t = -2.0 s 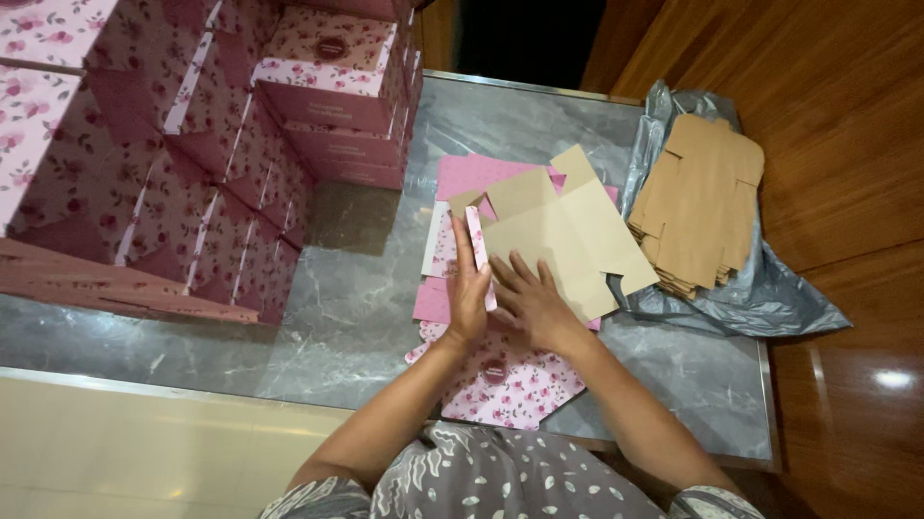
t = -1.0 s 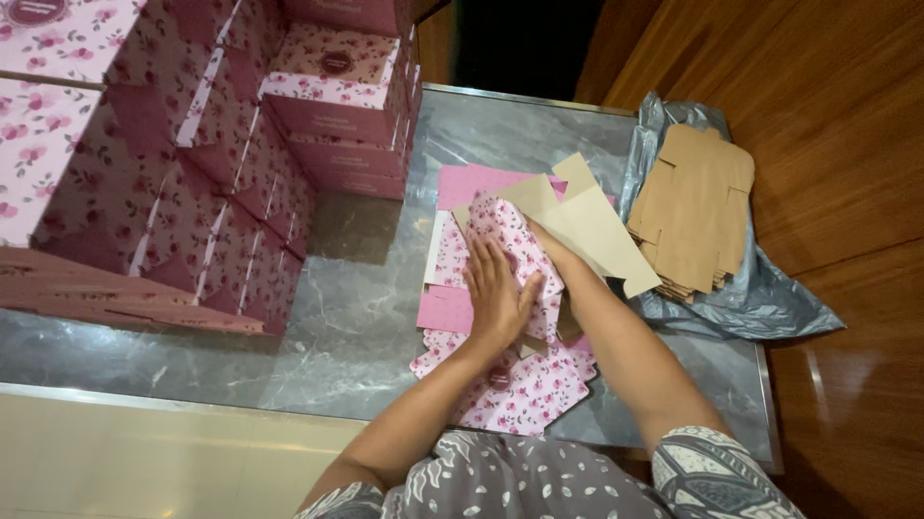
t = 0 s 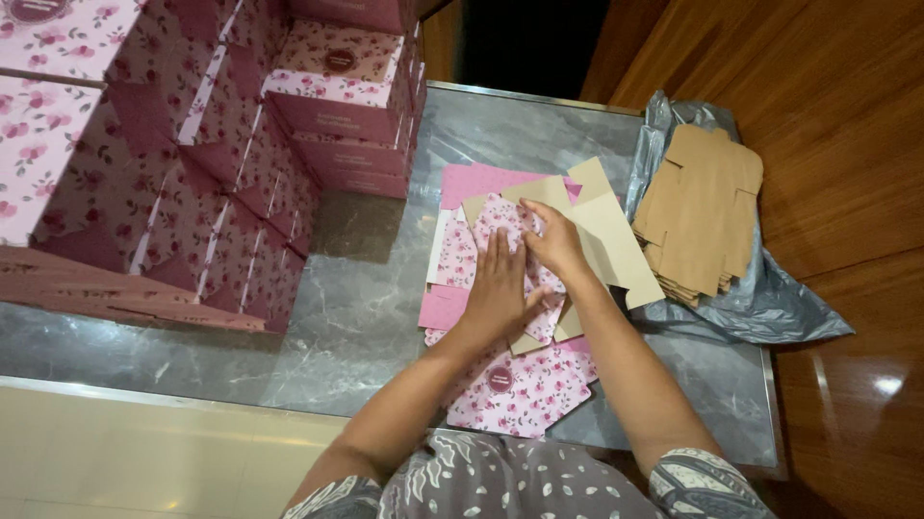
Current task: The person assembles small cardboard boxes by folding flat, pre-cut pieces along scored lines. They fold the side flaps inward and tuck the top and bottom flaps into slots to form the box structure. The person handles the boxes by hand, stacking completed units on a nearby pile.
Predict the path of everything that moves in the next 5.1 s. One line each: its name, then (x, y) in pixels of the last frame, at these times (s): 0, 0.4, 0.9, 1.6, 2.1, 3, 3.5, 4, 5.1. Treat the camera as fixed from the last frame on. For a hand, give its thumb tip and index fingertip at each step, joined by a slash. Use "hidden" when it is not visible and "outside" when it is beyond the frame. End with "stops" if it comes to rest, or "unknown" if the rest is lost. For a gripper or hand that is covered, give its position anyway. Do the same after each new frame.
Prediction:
pink floral cardboard box blank with tan inside: (554, 252) (557, 252) (557, 252) (559, 217) (519, 233) (532, 276) (527, 288) (491, 234) (495, 239)
left hand: (546, 286)/(518, 236) (539, 263)/(535, 218) (547, 263)/(535, 217) (420, 207)/(411, 191) (437, 275)/(412, 243) (442, 294)/(445, 278) (445, 240)/(443, 231) (451, 310)/(413, 255) (487, 350)/(461, 274)
right hand: (525, 233)/(525, 201) (537, 230)/(533, 193) (536, 231)/(540, 191) (533, 264)/(515, 235) (545, 354)/(541, 340) (655, 309)/(650, 271) (701, 223)/(730, 185) (578, 311)/(594, 274) (531, 327)/(529, 281)

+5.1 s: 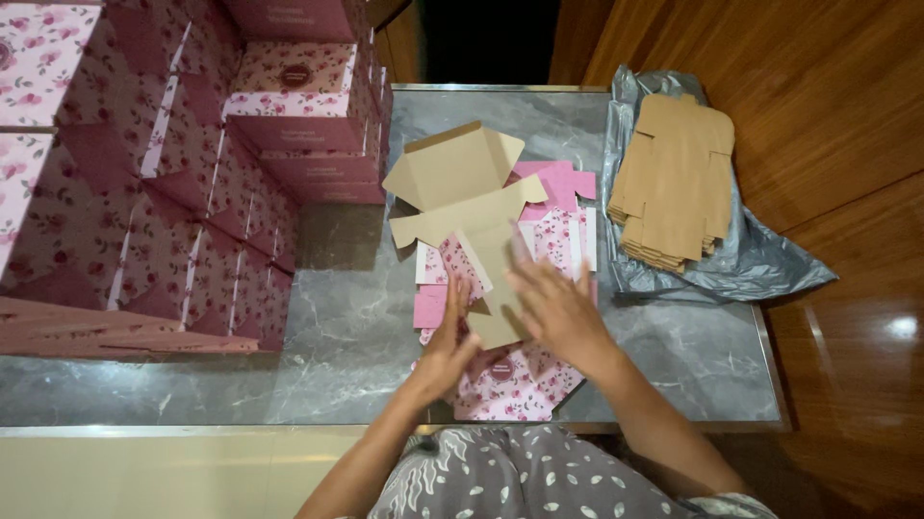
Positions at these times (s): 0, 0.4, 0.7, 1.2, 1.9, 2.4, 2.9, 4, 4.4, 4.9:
pink floral cardboard box blank with tan inside: (474, 231) (499, 226) (502, 239) (506, 233) (503, 232) (503, 235) (491, 240) (494, 241) (495, 240) (472, 244)
left hand: (481, 341)/(445, 270) (475, 304)/(475, 269) (480, 275)/(457, 231) (510, 265)/(499, 247) (511, 267)/(492, 225) (510, 273)/(508, 248) (511, 287)/(515, 285) (505, 301)/(511, 291) (501, 287)/(500, 280) (494, 252)/(512, 263)
right hand: (522, 313)/(513, 268) (527, 324)/(520, 297) (539, 331)/(537, 322) (551, 297)/(555, 292) (558, 286)/(562, 280) (553, 291)/(555, 285) (549, 297)/(551, 292) (574, 270)/(591, 244) (583, 242)/(577, 226) (547, 302)/(536, 276)

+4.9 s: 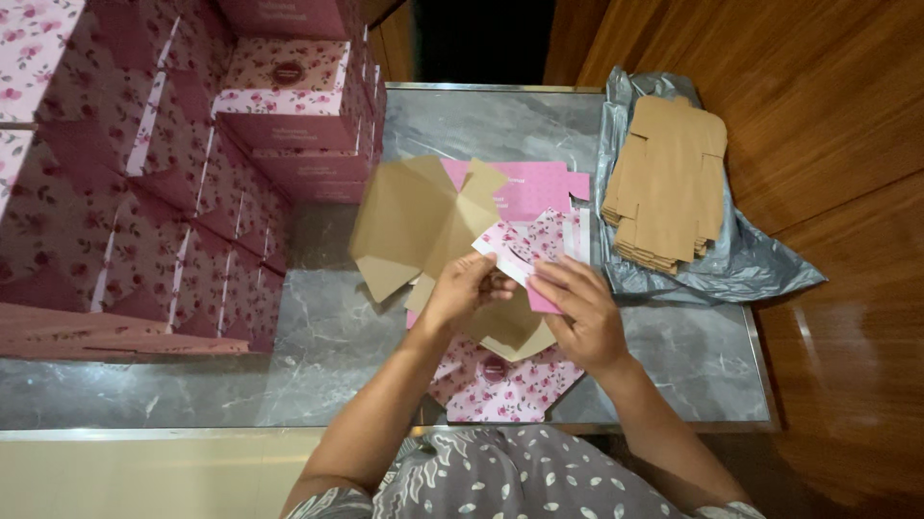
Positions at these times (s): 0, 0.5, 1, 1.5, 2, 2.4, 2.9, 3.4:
pink floral cardboard box blank with tan inside: (469, 248) (475, 249) (486, 255) (495, 252) (497, 220) (533, 226) (526, 222) (511, 222)
left hand: (491, 256)/(509, 267) (518, 266)/(529, 283) (512, 240)/(523, 265) (523, 248)/(533, 263) (517, 281)/(522, 259) (496, 279)/(513, 260) (505, 278)/(514, 278) (513, 282)/(507, 276)
right hand: (545, 307)/(534, 281) (547, 302)/(548, 261) (537, 320)/(557, 309) (539, 312)/(555, 304) (557, 294)/(563, 274) (586, 276)/(593, 258) (566, 270)/(572, 265) (545, 274)/(553, 274)

